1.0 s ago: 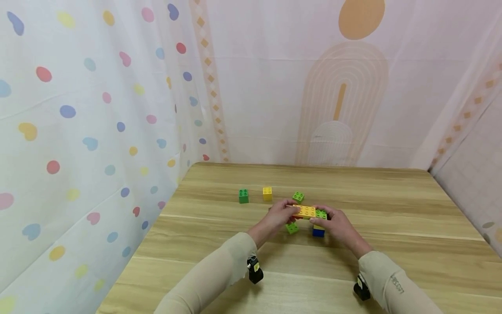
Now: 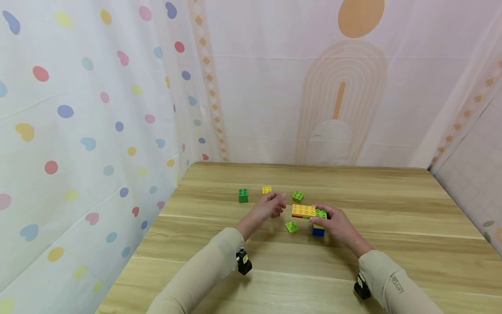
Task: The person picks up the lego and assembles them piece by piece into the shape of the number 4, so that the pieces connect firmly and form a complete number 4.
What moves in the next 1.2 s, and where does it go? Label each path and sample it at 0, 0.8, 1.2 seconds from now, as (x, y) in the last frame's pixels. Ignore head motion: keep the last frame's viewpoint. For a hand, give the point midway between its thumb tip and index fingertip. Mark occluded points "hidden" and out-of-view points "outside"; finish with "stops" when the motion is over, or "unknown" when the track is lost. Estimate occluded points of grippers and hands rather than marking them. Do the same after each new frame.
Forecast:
left hand: (274, 196) (290, 206) (290, 206)

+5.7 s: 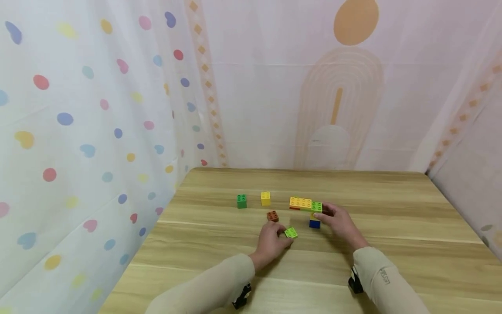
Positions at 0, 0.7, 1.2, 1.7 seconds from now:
lime green square plate: (291, 232) (288, 231) (287, 202) (310, 196)
left hand: (279, 235) (275, 232) (275, 205) (296, 197)

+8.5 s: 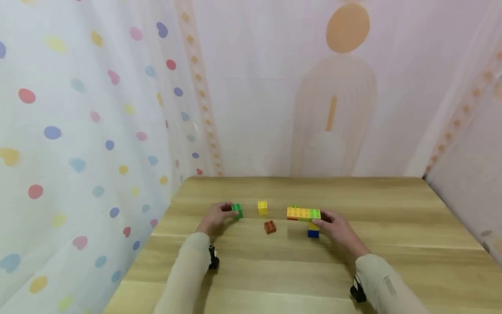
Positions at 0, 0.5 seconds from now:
left hand: (226, 209) (224, 198)

